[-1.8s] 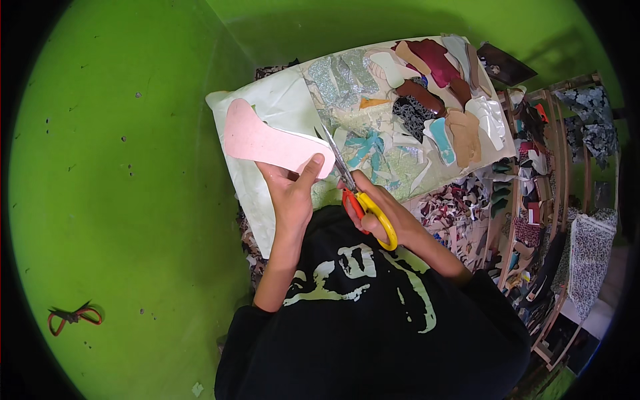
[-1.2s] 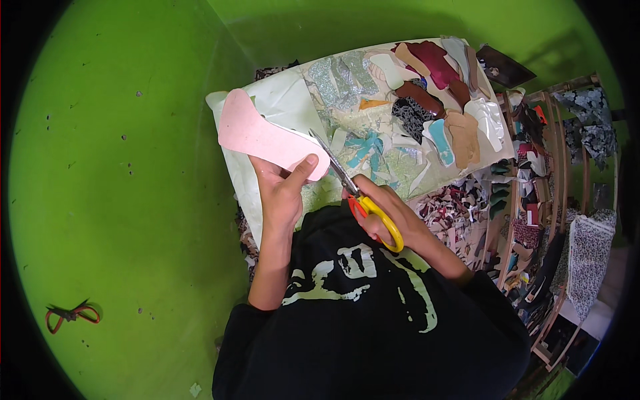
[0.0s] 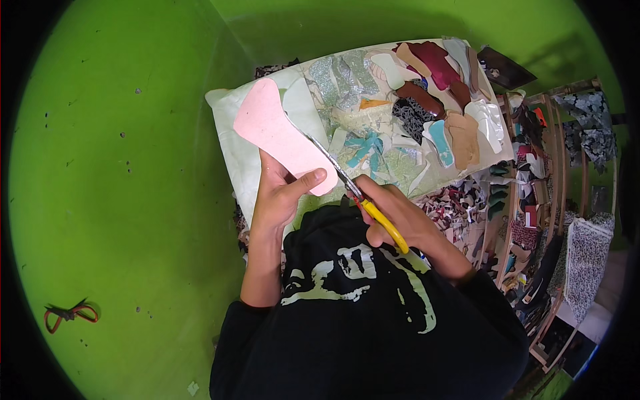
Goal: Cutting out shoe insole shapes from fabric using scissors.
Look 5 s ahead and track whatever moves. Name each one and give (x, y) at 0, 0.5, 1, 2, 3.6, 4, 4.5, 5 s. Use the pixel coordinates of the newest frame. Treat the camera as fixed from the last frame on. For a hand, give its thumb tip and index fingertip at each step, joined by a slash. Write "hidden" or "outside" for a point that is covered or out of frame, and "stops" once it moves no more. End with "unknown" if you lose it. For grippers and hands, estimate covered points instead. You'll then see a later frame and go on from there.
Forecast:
scissors with yellow and red handles: (361, 199) (366, 198) (363, 207) (351, 208) (354, 193) (358, 196) (363, 213) (374, 229)
pink insole template: (282, 139) (279, 138) (281, 140) (274, 156) (308, 164) (313, 175) (314, 176) (326, 179)
teal insole cutout with white backing: (304, 137) (307, 136) (309, 140) hidden (314, 112) (320, 124) (313, 127) (320, 137)
left hand: (324, 172)/(284, 124) (322, 174)/(289, 126) (324, 177)/(290, 125) (323, 200)/(281, 126) (341, 204)/(316, 140) (297, 132)/(306, 130) (298, 136)/(292, 140) (306, 147)/(299, 154)
right hand: (355, 248)/(365, 201) (363, 238)/(365, 199) (354, 259)/(363, 201) (339, 259)/(351, 198) (336, 236)/(351, 181) (341, 237)/(357, 188) (341, 238)/(347, 197) (344, 224)/(346, 193)

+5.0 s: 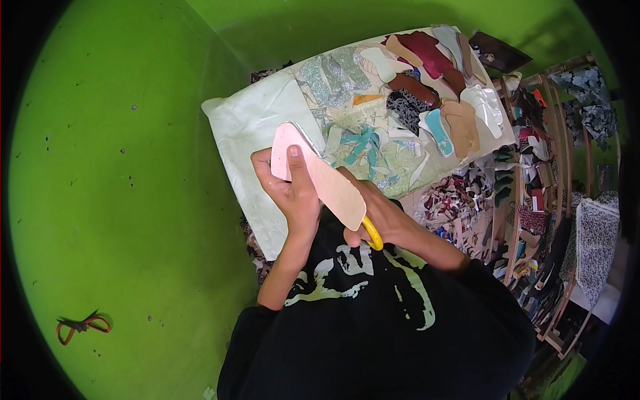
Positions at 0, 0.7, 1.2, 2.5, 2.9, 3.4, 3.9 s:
scissors with yellow and red handles: (367, 224) (346, 162) (358, 162) (366, 171) stops
pink insole template: (319, 178) (307, 177) (294, 179) (309, 149) (315, 162) stops
teal insole cutout with white backing: (306, 137) (282, 127) (302, 177) (331, 188) (420, 160) (452, 125) (453, 125)
left hand: (292, 149)/(287, 156) (279, 147)/(280, 146) (281, 170)/(275, 157) (314, 170)/(318, 157) (393, 150)/(392, 149) (412, 125)/(416, 125) (422, 129)/(415, 124)
right hand: (338, 221)/(337, 190) (340, 180)/(347, 164) (358, 177)/(362, 161) (348, 202)/(348, 198) (416, 185)/(417, 181) (449, 157)/(451, 156) (448, 153)/(453, 148)

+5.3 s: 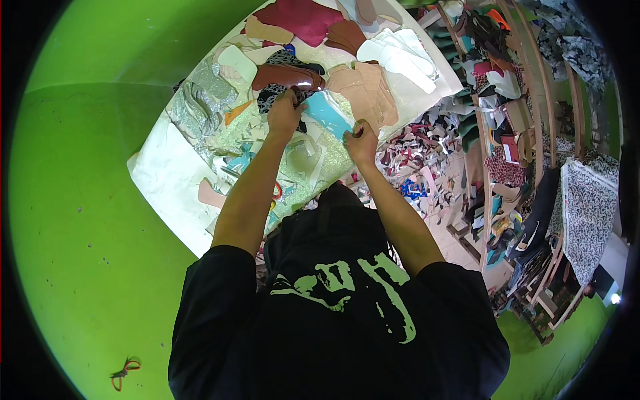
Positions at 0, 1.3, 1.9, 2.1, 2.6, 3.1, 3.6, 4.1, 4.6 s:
scissors with yellow and red handles: (275, 190) (275, 190) (275, 190) (275, 190) (275, 190) (264, 174) (241, 209) (220, 217) (216, 217)
pink insole template: (211, 195) (208, 215) (201, 255) (201, 258) (198, 265) (189, 268) stops
teal insole cutout with white backing: (327, 115) (271, 168) stops
left hand: (304, 107)/(294, 104) (221, 243)/(214, 236) (217, 244)/(208, 234) (216, 247)/(206, 236) (214, 247)/(203, 237) (227, 241)/(212, 231) (225, 242)/(210, 228) (228, 232)/(220, 229) (225, 234)/(219, 231)
right hand: (347, 133)/(357, 135) (245, 215)/(242, 208) (234, 261)/(228, 245) (235, 260)/(229, 244) (255, 209)/(253, 199) (278, 183)/(267, 166) (242, 218)/(246, 204) (219, 225)/(230, 215) (214, 222)/(226, 214)

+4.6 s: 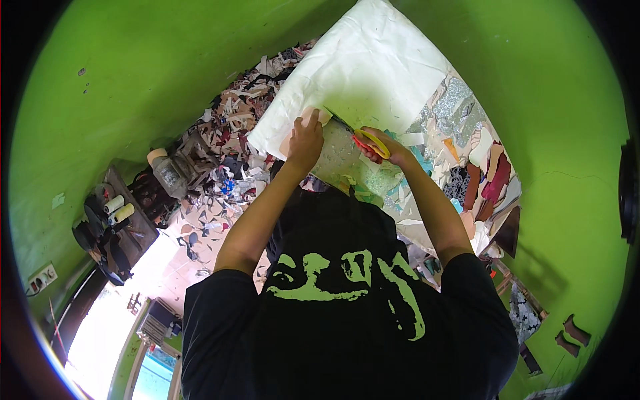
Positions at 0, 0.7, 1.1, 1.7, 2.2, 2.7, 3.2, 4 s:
scissors with yellow and red handles: (358, 134) (353, 129) (346, 125) (345, 124) (348, 120) (381, 157) (314, 193) (311, 186)
pink insole template: (313, 119) (313, 119) (313, 119) (313, 119) (313, 119) (323, 138) (329, 133) (329, 133)
large white fabric sheet: (360, 70) (360, 70) (360, 70) (360, 70) (360, 70) (360, 70) (360, 70) (351, 81)
left hand: (318, 137)/(317, 125) (318, 138)/(318, 124) (320, 140)/(319, 125) (325, 148)/(325, 132) (337, 149)/(336, 133) (310, 129)/(308, 126) (280, 154)/(274, 157) (300, 158)/(297, 156)
right hand: (356, 134)/(359, 144) (350, 126)/(355, 140) (342, 122)/(353, 137) (340, 122)/(352, 132) (344, 125)/(352, 126) (376, 159)/(380, 167) (304, 198)/(314, 194) (305, 183)/(298, 195)

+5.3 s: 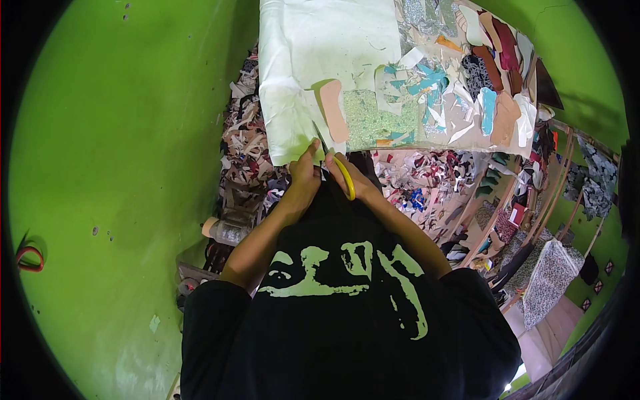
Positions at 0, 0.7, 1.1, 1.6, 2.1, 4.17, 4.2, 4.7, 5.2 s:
scissors with yellow and red handles: (333, 159) (332, 159) (332, 162) (329, 144) (327, 146) (322, 127) (323, 126) (310, 119) (308, 119)
left hand: (316, 141)/(310, 140) (316, 139)/(311, 139) (315, 141)/(310, 140) (316, 144)/(310, 140) (315, 145)/(312, 141) (306, 136)/(305, 132) (307, 136)/(306, 132) (299, 132)/(290, 123) (315, 134)/(320, 131)
right hand: (324, 157)/(331, 164) (329, 155)/(331, 164) (323, 158)/(334, 169) (321, 143)/(326, 151) (319, 144)/(324, 150) (315, 123)/(323, 139) (315, 123)/(322, 139) (301, 115)/(305, 137) (298, 108)/(302, 139)

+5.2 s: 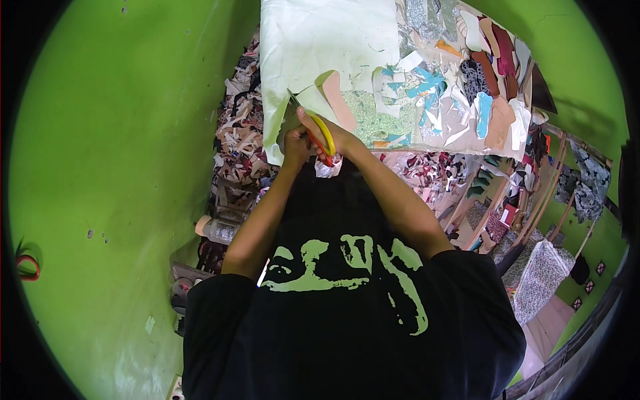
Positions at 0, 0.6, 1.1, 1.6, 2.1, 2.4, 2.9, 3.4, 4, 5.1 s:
scissors with yellow and red handles: (312, 121) (309, 122) (393, 106) (421, 114) (421, 114) (421, 114) (421, 114) (421, 114) (421, 114) (443, 118)
pink insole template: (338, 102) (338, 102) (338, 102) (374, 114) (381, 116) (386, 103) (438, 80) (473, 98) (470, 89) (514, 77)
large white fabric sheet: (323, 42) (335, 24) stops
small white fabric rectangle: (290, 125) (296, 131) (324, 128) (301, 121) (307, 117) (309, 114) (349, 76) (375, 78) (371, 67) (414, 53)
left hand: (313, 134)/(318, 131) (321, 138)/(322, 136) (317, 113)/(313, 108) (288, 122)/(292, 113) (278, 117)/(293, 100) (285, 115)/(299, 101) (329, 71)/(351, 63) (354, 56)/(374, 54) (380, 76)/(367, 58) (428, 71)/(401, 33)
right hand: (300, 108)/(301, 139) (304, 101)/(314, 136) (383, 113)/(397, 102) (360, 121)/(354, 99) (359, 123)/(352, 102) (359, 115)/(354, 96) (381, 82)/(373, 72) (402, 99)/(387, 92) (396, 93)/(403, 80) (438, 131)/(435, 113)

